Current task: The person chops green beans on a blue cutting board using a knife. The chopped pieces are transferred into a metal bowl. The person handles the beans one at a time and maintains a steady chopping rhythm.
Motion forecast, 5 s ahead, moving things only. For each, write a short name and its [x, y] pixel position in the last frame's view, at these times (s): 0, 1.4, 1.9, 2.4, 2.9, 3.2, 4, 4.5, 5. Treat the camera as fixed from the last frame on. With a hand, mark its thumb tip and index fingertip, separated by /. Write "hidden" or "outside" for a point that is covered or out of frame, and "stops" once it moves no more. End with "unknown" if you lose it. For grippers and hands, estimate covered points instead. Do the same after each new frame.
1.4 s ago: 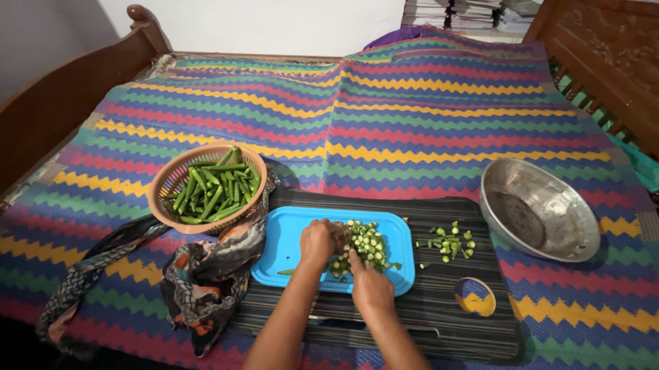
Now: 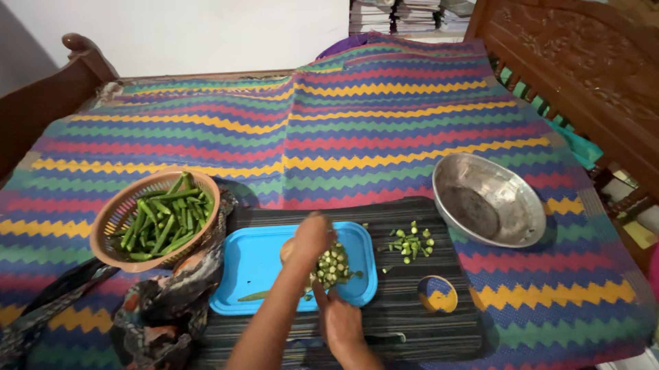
small knife with orange handle: [313, 275] [311, 267] [307, 266] [305, 255] [320, 273] [315, 270] [325, 273] [315, 271] [310, 259]
left hand: [330, 233]/[326, 231] [296, 258]/[296, 249] [294, 257]/[297, 252] [297, 258]/[296, 251] [302, 257]/[302, 248] [300, 258]/[302, 250] [301, 258]/[302, 250] [297, 257]/[301, 251] [297, 259]/[299, 256]
right hand: [329, 306]/[319, 282] [320, 295]/[317, 273] [321, 299]/[313, 270] [315, 283]/[310, 259] [329, 295]/[328, 273] [323, 298]/[322, 275] [333, 301]/[332, 278] [323, 298]/[321, 275] [322, 288]/[314, 262]

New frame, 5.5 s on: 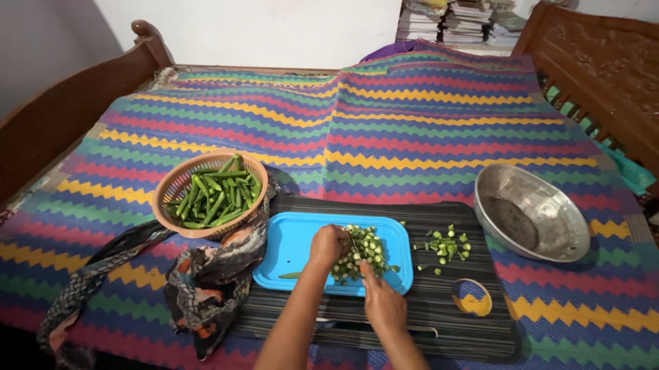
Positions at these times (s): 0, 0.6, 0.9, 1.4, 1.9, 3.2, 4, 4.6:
small knife with orange handle: [359, 257] [351, 243] [358, 257] [355, 253] [349, 246] [362, 254] [349, 244] [361, 256]
left hand: [344, 242]/[344, 243] [340, 237]/[342, 238] [342, 239]/[338, 235] [334, 239]/[340, 233] [335, 239]/[338, 235] [336, 239]/[340, 237] [334, 241]/[338, 237] [344, 232]/[346, 230]
right hand: [364, 281]/[364, 260] [363, 271]/[356, 247] [373, 290]/[364, 261] [362, 280]/[361, 258] [362, 279]/[355, 250] [376, 284]/[367, 259] [361, 273]/[352, 248] [366, 279]/[364, 260]

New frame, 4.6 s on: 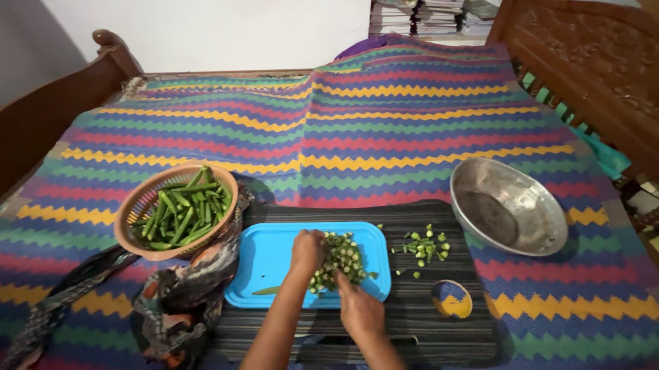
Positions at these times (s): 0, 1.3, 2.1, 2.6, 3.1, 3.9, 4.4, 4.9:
small knife with orange handle: [335, 267] [343, 264] [326, 263] [319, 262] [315, 258] [321, 274] [321, 269] [321, 259]
slender green okra pod: [269, 291] [282, 274] [308, 250] [305, 249] [305, 251] [313, 248] hidden hidden
left hand: [320, 242]/[322, 239] [289, 277]/[282, 272] [308, 251]/[307, 243] [306, 252]/[306, 244] [306, 252]/[305, 246] [317, 251]/[308, 243] [322, 242]/[317, 239] [411, 240]/[402, 221]
right hand: [341, 291]/[338, 271] [350, 283]/[348, 265] [336, 288]/[331, 267] [331, 293]/[326, 268] [328, 288]/[319, 260] [335, 300]/[326, 279] [334, 300]/[324, 271] [325, 300]/[326, 272]

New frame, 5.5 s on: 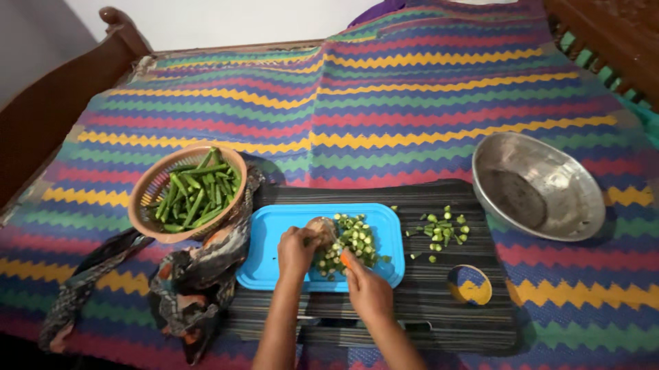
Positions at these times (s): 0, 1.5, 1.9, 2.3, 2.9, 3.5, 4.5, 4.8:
small knife with orange handle: [341, 251] [347, 257] [337, 254] [332, 245] [343, 258] [329, 246] [335, 253] [328, 241]
left hand: [317, 242]/[312, 236] [320, 235]/[322, 228] [322, 237]/[324, 234] [322, 237]/[324, 230] [318, 231]/[311, 229] [317, 237]/[319, 234] [317, 234]/[319, 230] [317, 238]/[319, 237]
right hand: [347, 271]/[345, 250] [352, 280]/[351, 258] [345, 282]/[343, 258] [350, 279]/[339, 250] [352, 283]/[349, 260] [336, 272]/[335, 250] [343, 281]/[340, 257] [341, 267]/[333, 244]

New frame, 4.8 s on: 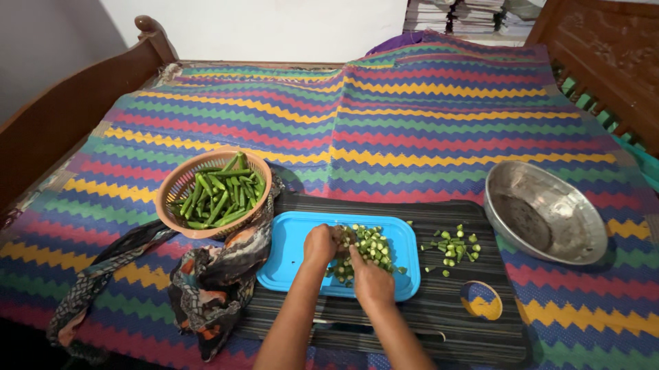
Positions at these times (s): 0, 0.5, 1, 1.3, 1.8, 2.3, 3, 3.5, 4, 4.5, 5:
small knife with orange handle: [349, 243] [358, 252] [349, 245] [363, 254] [378, 252] [382, 247] [369, 245] [365, 239] [343, 230] [305, 210] [274, 212]
small green okra tip: hidden hidden hidden hidden [303, 233] [300, 221] [283, 238] stops
left hand: [336, 241]/[337, 240] [339, 240]/[337, 237] [336, 239]/[336, 236] [336, 233]/[333, 231] [307, 236]/[305, 229] [302, 226]/[302, 220] [370, 238]/[364, 246] [362, 243]/[361, 248] [344, 232]/[338, 233] [300, 209]/[297, 212] [276, 214]/[271, 219]
right hand: [360, 268]/[353, 246] [366, 280]/[365, 257] [360, 275]/[352, 249] [372, 279]/[368, 261] [385, 270]/[384, 252] [393, 262]/[389, 251] [368, 273]/[378, 248] [373, 225]/[369, 226] [369, 232]/[372, 238] [311, 251]/[304, 245] [284, 240]/[285, 240]

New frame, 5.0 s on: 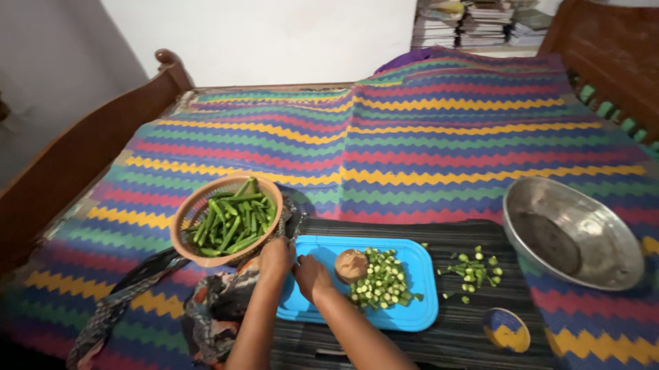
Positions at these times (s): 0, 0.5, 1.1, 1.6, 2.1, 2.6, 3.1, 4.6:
small knife with orange handle: [290, 239] [353, 247] [360, 252] [357, 247] stops
metal bowl: [574, 233] [574, 233] [574, 233] [574, 233] [574, 233] [574, 233] [558, 218] [463, 194]
small green okra tip: [295, 264] [434, 247] hidden hidden hidden hidden hidden hidden
handful of chopped okra: hidden [392, 274] [380, 272] [390, 270] [430, 236] [546, 230] [552, 236] [552, 236]
left hand: [292, 242]/[287, 247] [353, 249]/[348, 250] [359, 257]/[353, 255] [358, 256]/[350, 251] [358, 254]/[349, 253] [359, 253]/[352, 252] [358, 253]/[351, 252] [365, 263]/[349, 251]
right hand: [300, 269]/[301, 268] [443, 248]/[436, 245] [368, 289]/[371, 254] [388, 277]/[387, 263] [417, 231]/[420, 230] [538, 212]/[541, 222] [501, 217]/[501, 210] [384, 278]/[384, 264]

